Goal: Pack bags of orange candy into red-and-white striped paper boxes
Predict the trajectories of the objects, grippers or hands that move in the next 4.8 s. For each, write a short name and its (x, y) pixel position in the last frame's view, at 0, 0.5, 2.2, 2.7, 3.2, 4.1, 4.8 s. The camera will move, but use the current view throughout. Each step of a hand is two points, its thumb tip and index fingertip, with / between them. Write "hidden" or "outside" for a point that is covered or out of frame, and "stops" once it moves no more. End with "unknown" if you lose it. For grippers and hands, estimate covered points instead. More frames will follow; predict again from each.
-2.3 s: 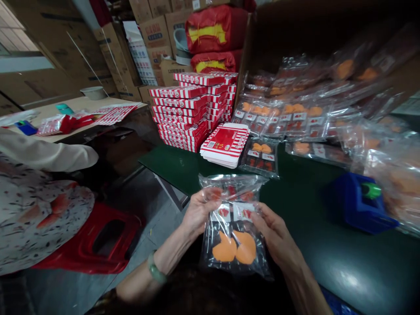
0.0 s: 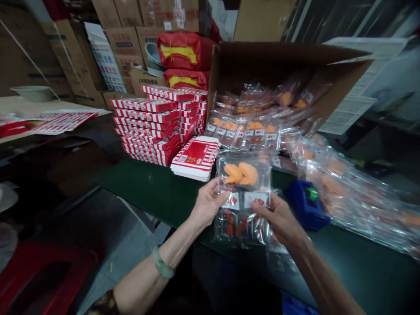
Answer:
clear bag of orange candy: (283, 258) (279, 232) hidden hidden hidden hidden hidden
clear bag of orange candy: (243, 198) (215, 202) hidden (281, 219) stops
red-and-white striped paper box: (197, 154) (197, 154) (195, 154) (193, 157) (199, 153) (218, 203) (233, 206)
left hand: (235, 192)/(229, 179) (206, 195)/(202, 186) (198, 180)/(201, 169) (200, 182)/(193, 181) (197, 191)/(195, 174) (210, 213)/(219, 187) (232, 189)/(232, 186)
right hand: (252, 202)/(252, 194) (256, 209)/(261, 198) unknown

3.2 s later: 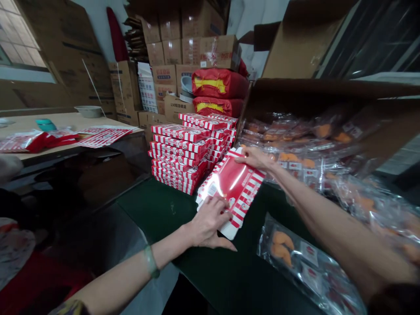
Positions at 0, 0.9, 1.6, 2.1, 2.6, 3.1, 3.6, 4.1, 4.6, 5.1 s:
red-and-white striped paper box: (231, 186) (273, 278) (281, 273) (287, 271) (290, 267) (269, 260) (270, 264) (269, 266) (272, 274) (274, 274)
left hand: (236, 245)/(231, 218) outside/(283, 262) (294, 260)/(283, 246) (289, 286)/(275, 256) (280, 270)/(252, 212) (249, 234)/(250, 232) (246, 230)/(261, 239) (270, 240)/(265, 230) (276, 240)/(267, 246) (283, 269)/(275, 248)
right hand: (235, 161)/(246, 162) outside/(358, 268) (318, 269)/(310, 262) (328, 291)/(371, 275) (348, 297)/(371, 286) (340, 271)/(319, 262) (341, 276)/(337, 281) (326, 276)/(320, 255) (344, 294)/(316, 271) (317, 292)/(318, 265)

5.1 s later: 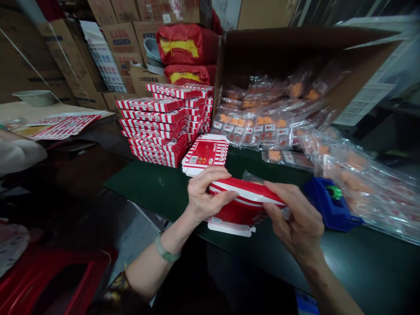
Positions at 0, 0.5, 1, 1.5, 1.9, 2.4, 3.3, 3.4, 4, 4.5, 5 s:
red-and-white striped paper box: (240, 204) (240, 203) (236, 200) (255, 193) (257, 201) (265, 202) (263, 203) (263, 204) (269, 204) (268, 205) (274, 215)
left hand: (236, 191)/(233, 179) (239, 194)/(231, 182) (232, 185)/(230, 176) (245, 192)/(247, 182) (247, 192)/(248, 182) (253, 200)/(261, 191) (258, 207)/(263, 203) (258, 207)/(262, 202) (263, 212)/(270, 208) (264, 216)/(272, 212) (274, 224)/(282, 205)
right hand: (264, 203)/(263, 185) (259, 192)/(260, 191) (245, 194)/(247, 184) (360, 206)/(357, 210) (345, 203)/(344, 207) (357, 228)/(349, 229) (279, 211)/(282, 233) (290, 225)/(288, 233) (290, 206)/(292, 178) (282, 201)/(285, 181) (273, 196)/(281, 179)

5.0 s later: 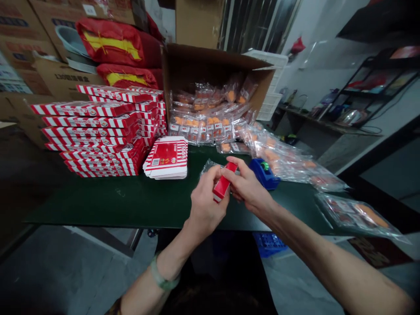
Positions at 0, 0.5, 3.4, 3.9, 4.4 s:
clear bag of orange candy: (358, 216) (358, 216) (344, 211) (337, 214) (371, 207)
clear bag of orange candy: (209, 170) (209, 170) hidden hidden (251, 181)
red-and-white striped paper box: (224, 181) (198, 186) hidden hidden (258, 220)
left hand: (224, 186)/(225, 171) (195, 175)/(196, 166) unknown
right hand: (222, 169)/(226, 159) (201, 169)/(214, 158) (331, 228)/(333, 220) (351, 218)/(364, 216) (284, 178)/(277, 169)

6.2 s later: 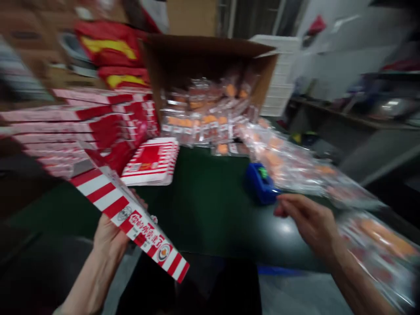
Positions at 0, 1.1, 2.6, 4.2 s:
clear bag of orange candy: (230, 150) (204, 183) (242, 136) (208, 136)
red-and-white striped paper box: (128, 214) (110, 235) (182, 201) (181, 204)
left hand: (116, 191)/(129, 189) (91, 213)/(100, 211) (151, 188)/(153, 191) (146, 180)/(148, 167)
right hand: (282, 202)/(277, 199) (193, 221)/(197, 196) (254, 126)/(268, 116) (186, 115)/(199, 115)

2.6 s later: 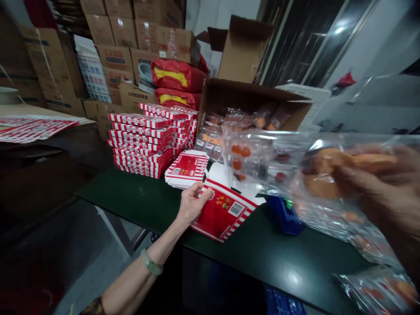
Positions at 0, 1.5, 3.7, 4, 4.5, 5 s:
clear bag of orange candy: (289, 166) (262, 161) hidden (267, 159) (317, 152) (197, 209)
red-and-white striped paper box: (224, 207) (231, 210) (231, 205) (233, 204) (233, 213) (240, 220)
left hand: (211, 190)/(208, 193) (210, 183)/(216, 174) (225, 166)/(228, 171) (230, 173)/(215, 155) (240, 167)/(231, 161) (196, 209)/(190, 206)
right hand: (321, 166)/(327, 160) (267, 148)/(273, 149) unknown

